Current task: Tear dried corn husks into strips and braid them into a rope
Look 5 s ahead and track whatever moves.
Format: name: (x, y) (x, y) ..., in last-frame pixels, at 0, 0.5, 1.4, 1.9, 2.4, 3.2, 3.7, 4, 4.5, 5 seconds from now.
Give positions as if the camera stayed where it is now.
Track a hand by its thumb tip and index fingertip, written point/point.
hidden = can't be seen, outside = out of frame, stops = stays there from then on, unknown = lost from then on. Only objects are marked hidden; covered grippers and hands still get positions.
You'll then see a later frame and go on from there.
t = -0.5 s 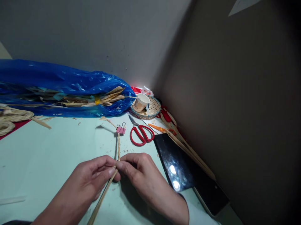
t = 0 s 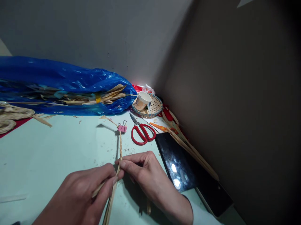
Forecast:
braided corn husk rope: (120, 160) (121, 159) (118, 160) (117, 164) (116, 164) (116, 164) (116, 164) (116, 164) (116, 163) (113, 162)
right hand: (120, 162)/(120, 181) (118, 163)/(119, 181) (128, 178)/(131, 193) (126, 205)/(116, 211) (115, 177)/(116, 180) (117, 169)/(109, 183) (111, 172)/(110, 188) (111, 170)/(108, 191) (123, 180)/(123, 191) (115, 192)/(111, 197)

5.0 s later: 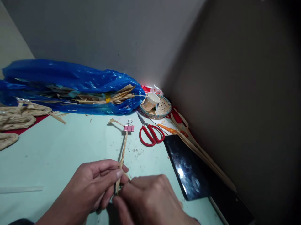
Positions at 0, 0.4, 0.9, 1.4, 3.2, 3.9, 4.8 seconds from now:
braided corn husk rope: (122, 162) (123, 156) (127, 160) (127, 164) (124, 166) (130, 164) (127, 163)
left hand: (129, 169)/(126, 176) (130, 173)/(126, 186) (129, 171)/(128, 185) (129, 170)/(128, 184) (132, 169)/(121, 186) (127, 172)/(122, 185) (136, 169)/(128, 173)
right hand: (124, 192)/(120, 197) (124, 163)/(117, 162) (126, 159)/(125, 165) (131, 154)/(135, 152) unknown

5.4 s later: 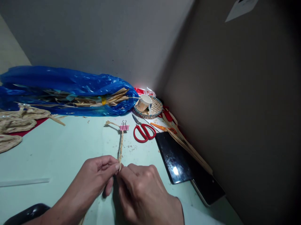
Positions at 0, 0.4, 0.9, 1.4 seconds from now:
left hand: (125, 164)/(120, 174) (124, 165)/(122, 168) (122, 166)/(120, 167) (121, 167)/(114, 183)
right hand: (123, 181)/(120, 185) (117, 187)/(114, 191) (120, 163)/(116, 173) (120, 164)/(119, 177)

